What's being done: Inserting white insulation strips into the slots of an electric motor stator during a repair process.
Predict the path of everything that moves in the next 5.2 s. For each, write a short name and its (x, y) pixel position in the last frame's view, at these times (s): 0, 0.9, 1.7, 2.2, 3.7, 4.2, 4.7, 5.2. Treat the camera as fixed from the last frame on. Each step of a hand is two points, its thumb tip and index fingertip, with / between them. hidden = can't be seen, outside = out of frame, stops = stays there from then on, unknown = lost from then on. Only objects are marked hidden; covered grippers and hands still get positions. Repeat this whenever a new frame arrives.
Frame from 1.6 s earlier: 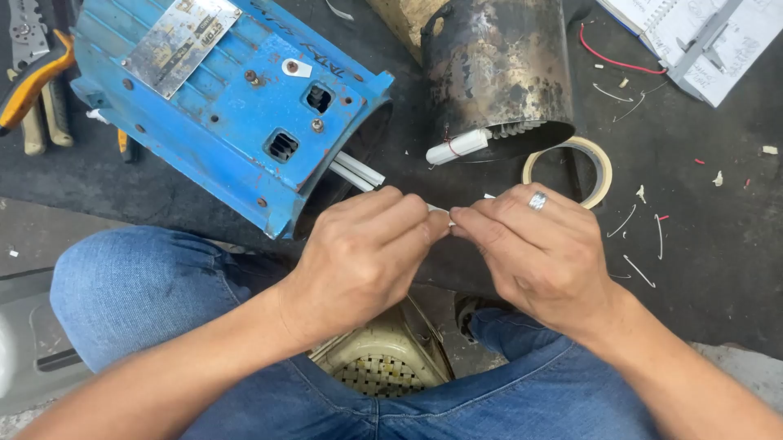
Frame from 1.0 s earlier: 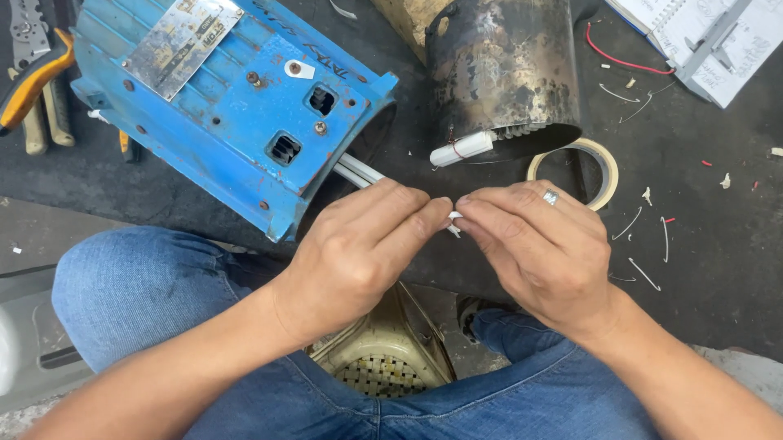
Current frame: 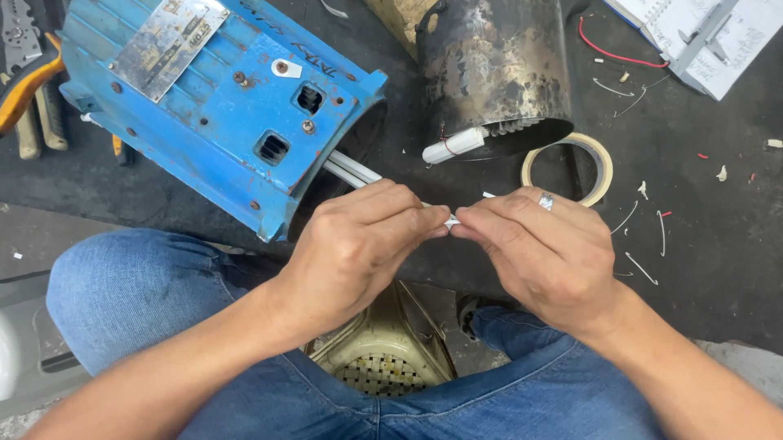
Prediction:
left hand: (446, 225)/(446, 212) (444, 222)/(447, 213) (439, 211)/(442, 204) (440, 217)/(437, 198) (443, 216)/(435, 207) (446, 210)/(436, 193) (439, 210)/(435, 196) (444, 215)/(439, 198)
right hand: (454, 218)/(465, 211) (455, 219)/(465, 213) (454, 217)/(462, 206) (466, 222)/(475, 204) (456, 219)/(458, 196) (463, 212)/(465, 195) (461, 213)/(466, 195) (457, 218)/(467, 201)

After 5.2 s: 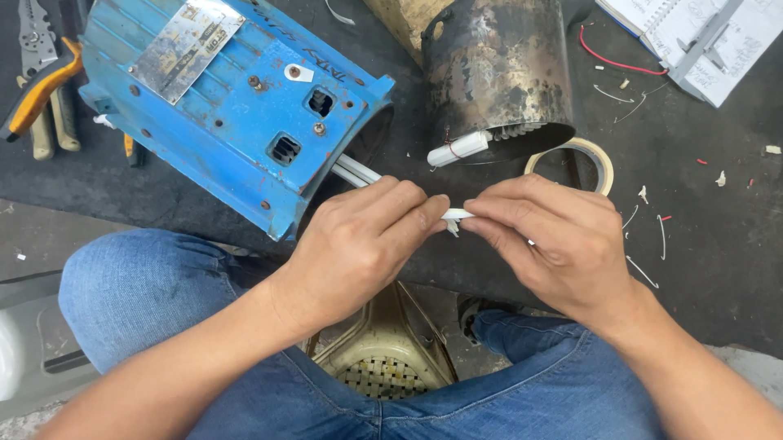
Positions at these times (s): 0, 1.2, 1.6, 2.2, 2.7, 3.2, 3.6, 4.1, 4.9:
white insulation strip: hidden hidden hidden hidden hidden hidden hidden (440, 209) (458, 227)
left hand: (448, 216)/(443, 200) (451, 219)/(439, 206) (457, 228)/(449, 178) (330, 116)/(331, 107) (322, 119)/(318, 113) (411, 182)/(398, 167) (410, 185)/(400, 167) (442, 232)/(420, 184) (448, 223)/(450, 213)
right hand: (460, 220)/(471, 204) (465, 223)/(468, 198) (468, 216)/(472, 198) (360, 171)/(378, 178) (421, 233)/(421, 215) (431, 219)/(444, 210) (445, 200)/(452, 197) (462, 221)/(469, 219) (455, 239)/(444, 226)

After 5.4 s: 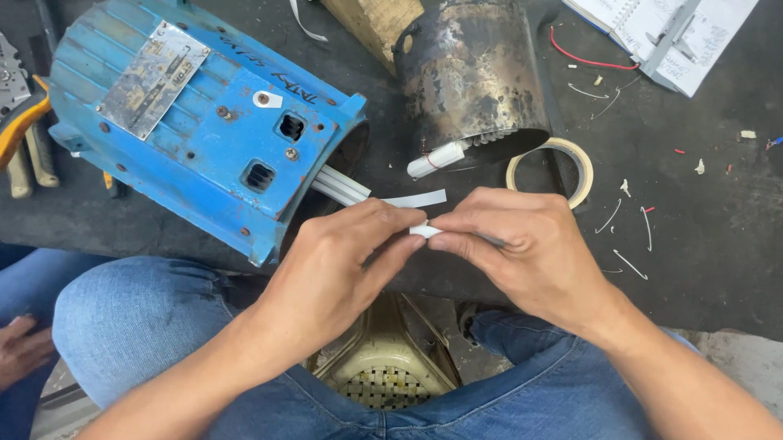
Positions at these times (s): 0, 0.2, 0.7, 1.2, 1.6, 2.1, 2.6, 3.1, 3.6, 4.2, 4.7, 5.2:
white insulation strip: (425, 230) (425, 234) (426, 236) (426, 241) (429, 236) (425, 239) (436, 245) (434, 242) (435, 251) (448, 259) (437, 255) (433, 249)
left hand: (419, 244)/(426, 220) (416, 238)/(425, 228) (412, 237)/(429, 239) (415, 238)/(408, 255) (425, 237)/(427, 238) (416, 243)/(411, 246) (438, 253)/(437, 256) (431, 244)/(425, 267) (434, 256)/(429, 269) (434, 261)/(437, 268) (433, 257)/(428, 263) (427, 250)/(421, 261)
right hand: (430, 243)/(431, 231) (424, 244)/(421, 234) (426, 244)/(428, 244) (425, 251)/(434, 251) (431, 244)/(436, 245) (420, 251)/(429, 251) (441, 255)/(435, 251) (435, 250)/(436, 255) (435, 261)/(439, 262) (448, 274)/(440, 266) (440, 254)/(444, 262) (440, 256)/(431, 252)

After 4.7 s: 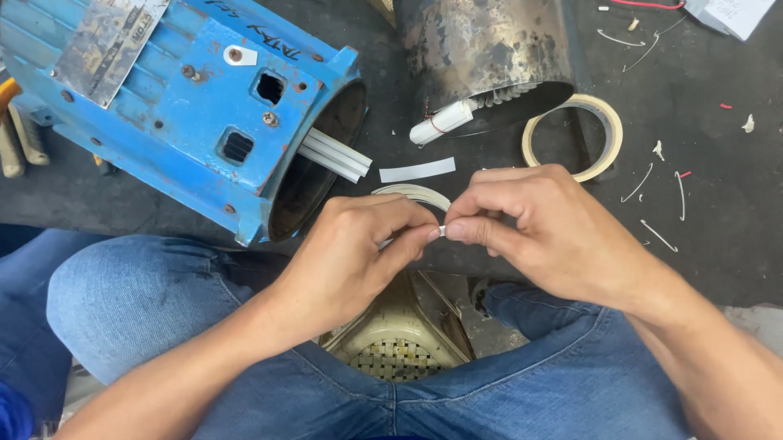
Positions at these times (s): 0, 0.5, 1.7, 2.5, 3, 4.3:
white insulation strip: (442, 230) (436, 224) (405, 224) (422, 219) (412, 207) (434, 191)
left hand: (436, 232)/(432, 238) (429, 225)/(424, 237) (439, 243)/(436, 222) (430, 223)/(429, 230) (429, 212)/(439, 207) (428, 202)/(442, 204)
right hand: (445, 229)/(450, 238) (444, 232)/(434, 227) (441, 221)/(436, 218) (433, 222)/(443, 225) (447, 194)/(442, 187) (445, 194)/(445, 178)

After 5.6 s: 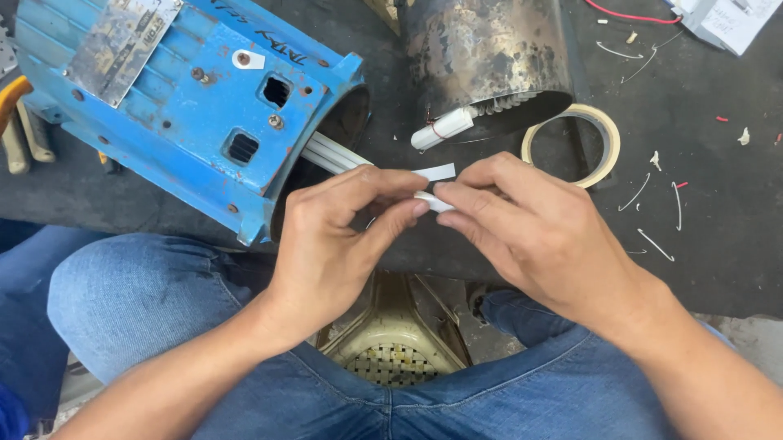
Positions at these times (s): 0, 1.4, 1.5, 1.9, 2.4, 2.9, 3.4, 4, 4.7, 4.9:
white insulation strip: (433, 202) (430, 209) (432, 209) (433, 207) (449, 214) (441, 221) (451, 213) (453, 205) (439, 213) (442, 205)
left hand: (425, 206)/(427, 187) (431, 224)/(424, 188) (431, 219)/(429, 197) (423, 209)/(417, 202) (439, 220)/(439, 197) (426, 222)/(424, 218) (433, 211)/(435, 197) (423, 205)/(423, 192) (425, 202)/(433, 199) (430, 206)/(425, 191)
right hand: (444, 217)/(442, 187) (441, 211)/(446, 195) (444, 209)/(447, 198) (432, 210)/(440, 197) (455, 213)/(455, 206) (448, 217)/(450, 212) (458, 214)/(458, 200) (458, 216)/(459, 192) (458, 207)/(448, 204) (450, 215)/(450, 195)

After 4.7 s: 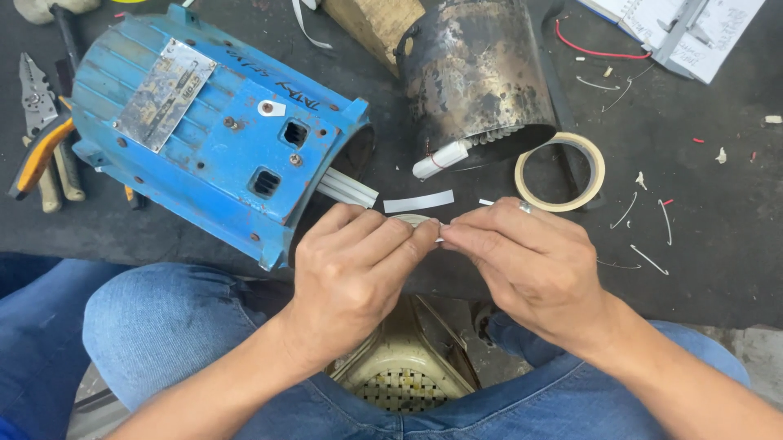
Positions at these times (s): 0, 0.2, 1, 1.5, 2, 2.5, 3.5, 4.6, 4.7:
white insulation strip: (418, 202) (418, 202) (418, 202) (418, 202) (418, 202) (423, 198) (435, 209) (426, 220) (426, 226)
white insulation strip: (439, 238) (441, 231) (413, 211) (381, 198) hidden hidden hidden hidden hidden
left hand: (426, 229)/(433, 227) (431, 233)/(425, 219) (339, 201)/(330, 171) (325, 180)/(329, 159) (317, 166)/(324, 151) (398, 229)/(395, 206) (451, 259)/(463, 253) (428, 242)/(434, 222) (427, 240)/(438, 228)
right hand: (456, 232)/(447, 230) (449, 240)/(448, 222) (447, 217)/(446, 201) (386, 207)/(390, 199) (395, 218)/(391, 199) (454, 202)/(447, 192) (444, 228)/(431, 229) (444, 243)/(443, 229) (443, 244)/(444, 238)

